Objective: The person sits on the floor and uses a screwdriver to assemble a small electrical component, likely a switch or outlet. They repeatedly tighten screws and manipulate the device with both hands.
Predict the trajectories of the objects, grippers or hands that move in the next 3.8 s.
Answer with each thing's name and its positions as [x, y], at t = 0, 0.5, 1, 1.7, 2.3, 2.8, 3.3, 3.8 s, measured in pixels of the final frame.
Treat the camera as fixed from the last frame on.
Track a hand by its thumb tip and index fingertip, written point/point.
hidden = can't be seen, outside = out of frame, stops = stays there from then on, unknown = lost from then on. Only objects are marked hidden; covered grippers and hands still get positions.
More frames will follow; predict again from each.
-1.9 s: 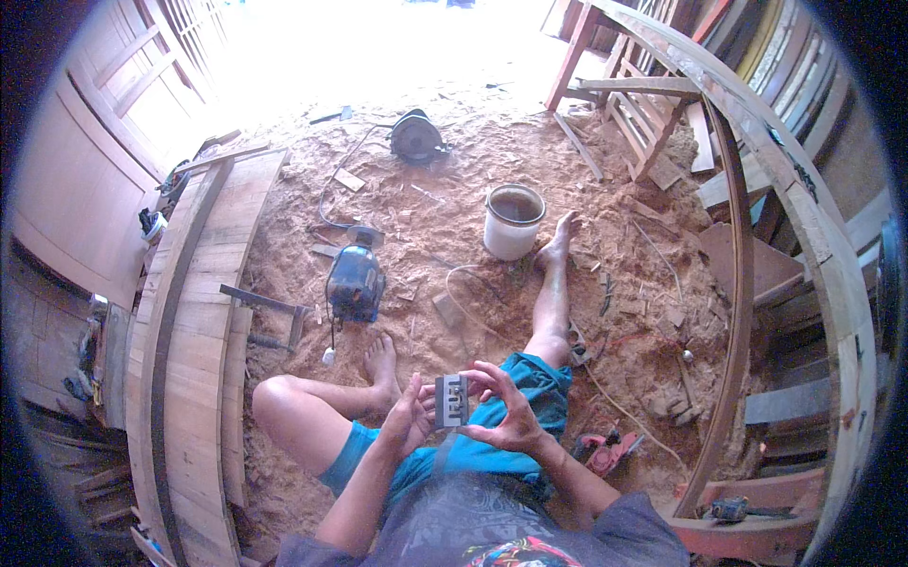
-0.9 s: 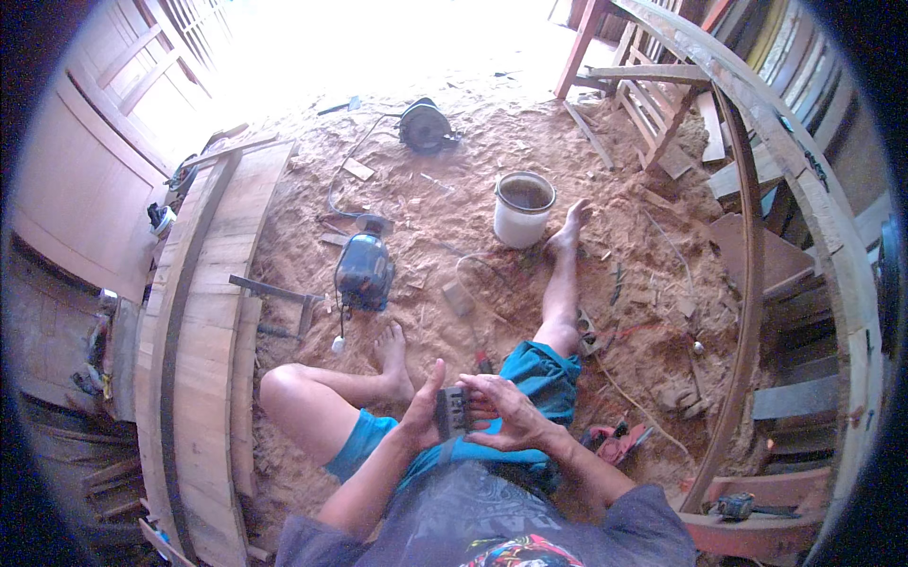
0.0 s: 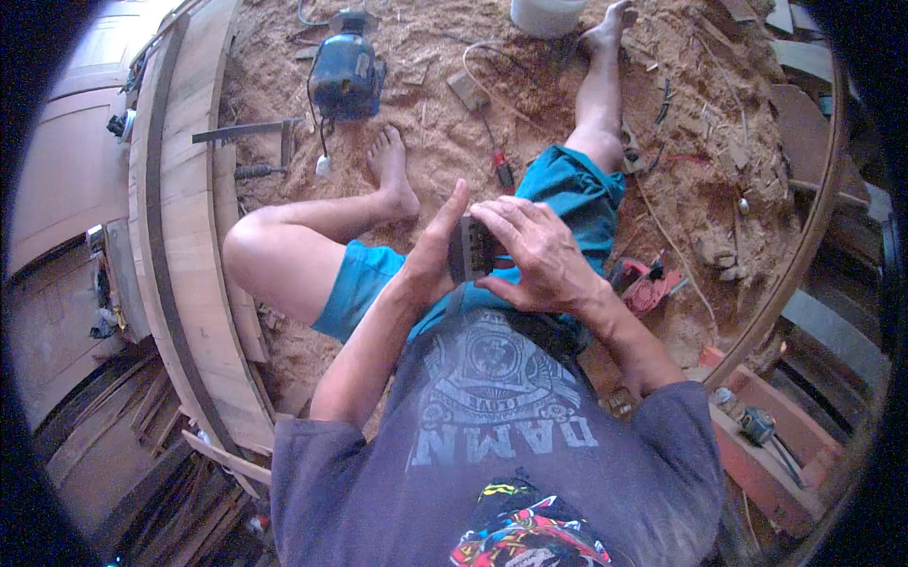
small slotted metal blade holder: [470, 248] [471, 243] [464, 231] [465, 229] [461, 229] [458, 237] [458, 239] [456, 247]
left hand: [453, 181]/[508, 209] [478, 183]/[506, 207] [476, 186]/[492, 206] [464, 169]/[496, 196] [455, 165]/[492, 192] [457, 173]/[482, 213] [450, 174]/[481, 215] [445, 178]/[476, 219]
right hand: [486, 282]/[477, 207] [477, 267]/[479, 203] [467, 258]/[468, 201] [468, 248]/[465, 192] [470, 253]/[459, 190] [469, 256]/[462, 199] [467, 259]/[459, 201] [468, 265]/[456, 207]

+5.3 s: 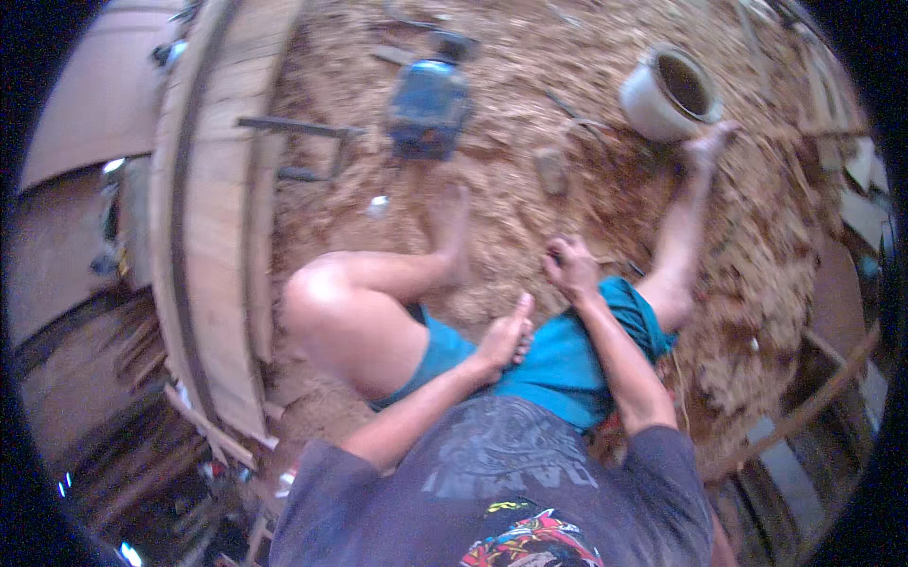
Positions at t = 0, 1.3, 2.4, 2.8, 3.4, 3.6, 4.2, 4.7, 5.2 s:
small slotted metal blade holder: [521, 342] [481, 332] [482, 342] [481, 344] [479, 345] [479, 348] [478, 351] [473, 336] [474, 337]
red and black screwdriver: [552, 248] [575, 396] [573, 390] [572, 396] [568, 409] [567, 408] [560, 421] stops
left hand: [522, 294]/[520, 334] [465, 267]/[487, 316] [485, 284]/[491, 326] [488, 288]/[492, 329] [490, 291]/[491, 330] [492, 293]/[492, 331] [489, 293]/[489, 333] [471, 275]/[480, 321] [472, 275]/[481, 321]
right hand: [545, 259]/[550, 247] [597, 390]/[605, 376] [603, 381]/[630, 356] [595, 388]/[630, 360] [591, 401]/[627, 379] [589, 401]/[624, 381] [576, 415]/[604, 404] stops

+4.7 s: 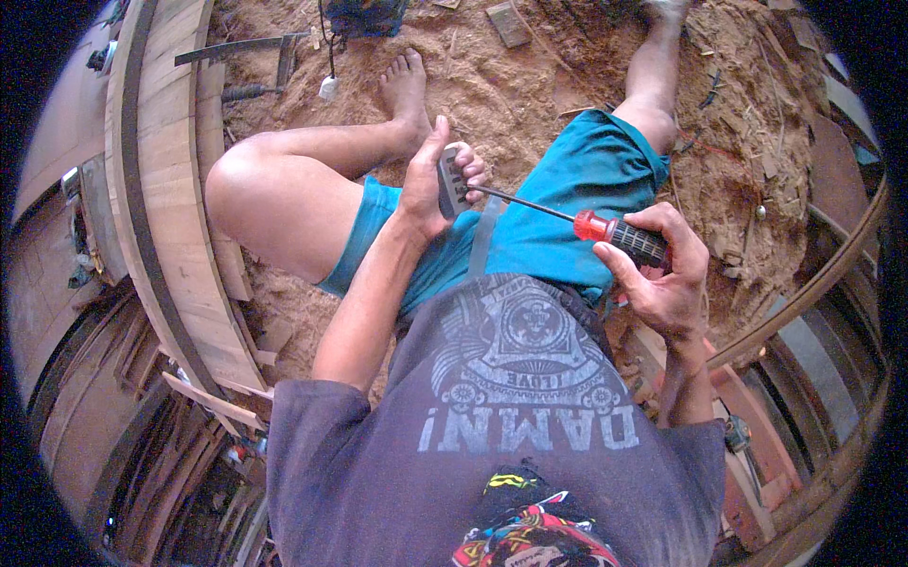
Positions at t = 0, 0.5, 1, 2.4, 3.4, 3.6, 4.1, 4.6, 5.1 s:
small slotted metal blade holder: [451, 183] [452, 183] [454, 187] [462, 197] [460, 203] [462, 208] [464, 203] stops
red and black screwdriver: [580, 223] [578, 224] [576, 223] [575, 249] [572, 255] [569, 256] [560, 267] [585, 241] [577, 236]
left hand: [434, 114]/[455, 164] [436, 114]/[456, 164] [446, 117]/[459, 167] [479, 132]/[471, 178] [476, 135]/[471, 180] [483, 142]/[474, 183] [474, 138]/[483, 183] [462, 131]/[481, 180] [465, 134]/[482, 182]
right hand: [602, 245]/[631, 222] [599, 247]/[629, 222] [596, 248]/[627, 213] [583, 269]/[604, 250] [585, 291]/[605, 254] [587, 286]/[603, 253] [573, 298]/[581, 260] [599, 273]/[607, 236] [595, 266]/[602, 229]

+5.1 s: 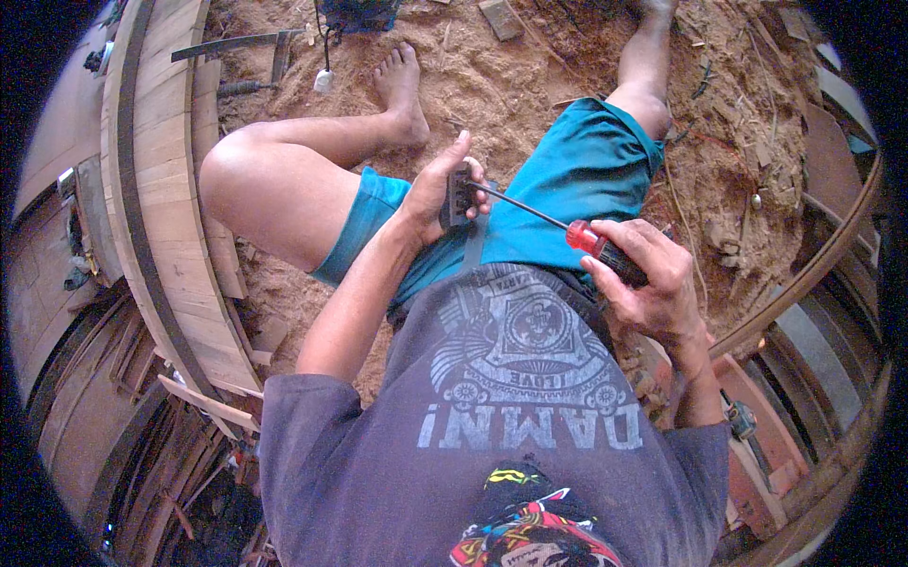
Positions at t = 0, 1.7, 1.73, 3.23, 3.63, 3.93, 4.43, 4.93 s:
red and black screwdriver: [573, 231] [576, 245] [575, 250] [570, 242] [567, 234] [568, 231] [559, 240] [564, 248]
right hand: [592, 262]/[598, 224] [591, 273]/[596, 239] [595, 274]/[598, 241] [587, 269]/[592, 235] [583, 259]/[588, 226] [586, 256]/[583, 227] [573, 267]/[578, 234] [578, 272]/[584, 239]

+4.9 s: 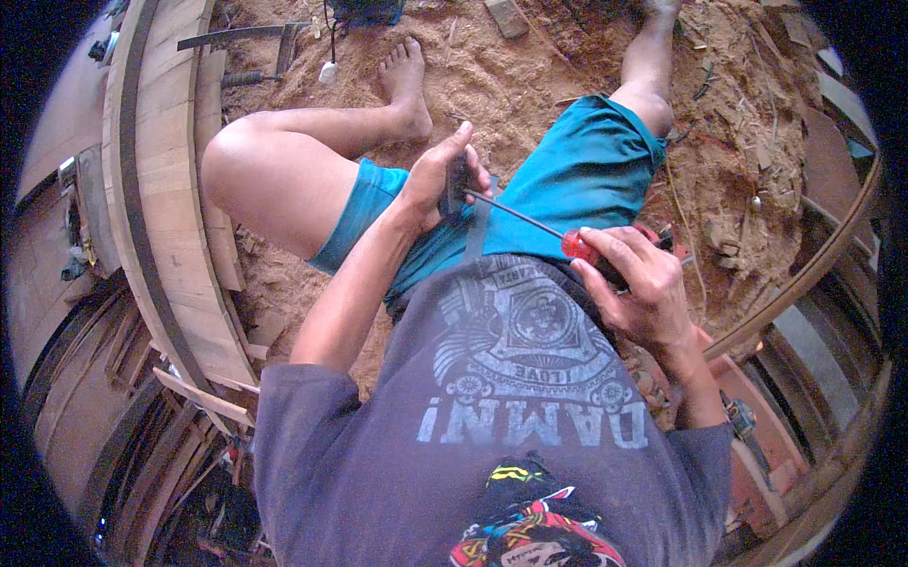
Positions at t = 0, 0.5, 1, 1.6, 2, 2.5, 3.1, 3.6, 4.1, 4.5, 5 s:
small slotted metal blade holder: [454, 187] [452, 185] [455, 191] [453, 177] [434, 218] [424, 241] [397, 282] [408, 229] [413, 212] [424, 218] [429, 217]
red and black screwdriver: [567, 241] [563, 238] [559, 240] [592, 215] [539, 110] [471, 99] [499, 87] [476, 136] [423, 130] stops
left hand: [463, 121]/[475, 164] [461, 124]/[472, 165] [471, 130]/[476, 171] [451, 121]/[464, 161] [401, 174]/[431, 194] [395, 196]/[424, 221] [355, 228]/[398, 256] [373, 169]/[410, 205] [371, 149]/[424, 173] [376, 153]/[445, 158] [384, 151]/[452, 155]
right hand: [581, 265]/[587, 231] [580, 263]/[583, 230] [570, 267]/[575, 233] [606, 228]/[607, 200] [557, 110]/[539, 119] [483, 146]/[473, 97] [512, 119]/[501, 86] [488, 148]/[501, 117] [453, 241]/[385, 162] [453, 240]/[398, 177] [456, 238]/[407, 177]

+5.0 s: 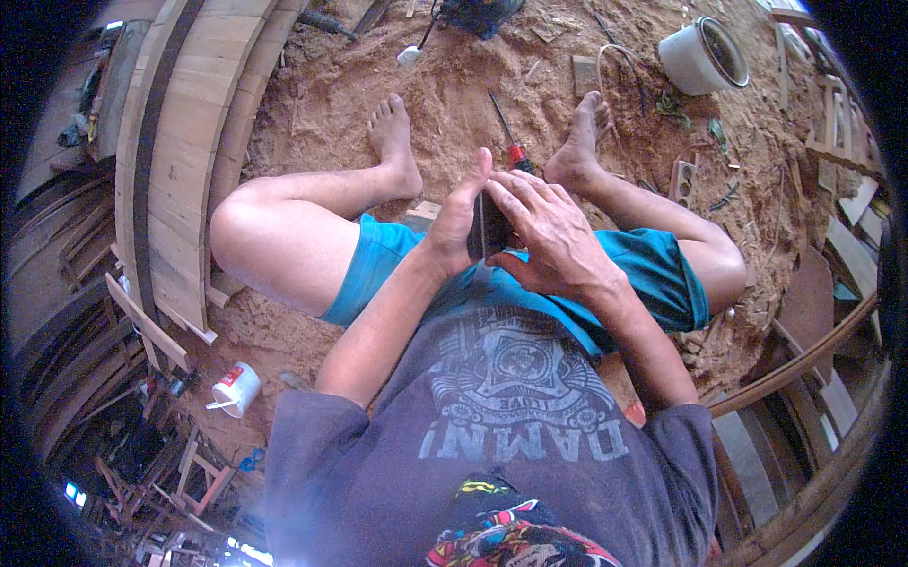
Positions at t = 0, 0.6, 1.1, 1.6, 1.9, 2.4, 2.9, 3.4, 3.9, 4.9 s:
small slotted metal blade holder: [490, 224] [493, 225] [618, 154] [551, 135] [532, 115] [492, 102] [508, 110] [505, 115] [513, 121] [520, 221]
red and black screwdriver: [514, 147] [514, 147] [511, 154] [515, 167] [506, 165] [286, 124] [214, 90] [214, 85] [181, 91] hidden
left hand: [474, 148]/[527, 178] [484, 149]/[531, 182] [529, 170]/[514, 180] [533, 183]/[508, 174] [529, 174]/[518, 190] [303, 138]/[297, 138] [207, 125]/[195, 116] [216, 106]/[187, 92] [210, 88]/[193, 85] [366, 172]/[375, 116]
right hand: [503, 252]/[492, 180] [506, 253]/[497, 179] [596, 191]/[636, 104] [535, 171]/[567, 86] [516, 160]/[541, 66] [489, 145]/[491, 60] [512, 148]/[508, 77] [507, 151]/[505, 80] [511, 154]/[522, 87] [493, 254]/[572, 177]

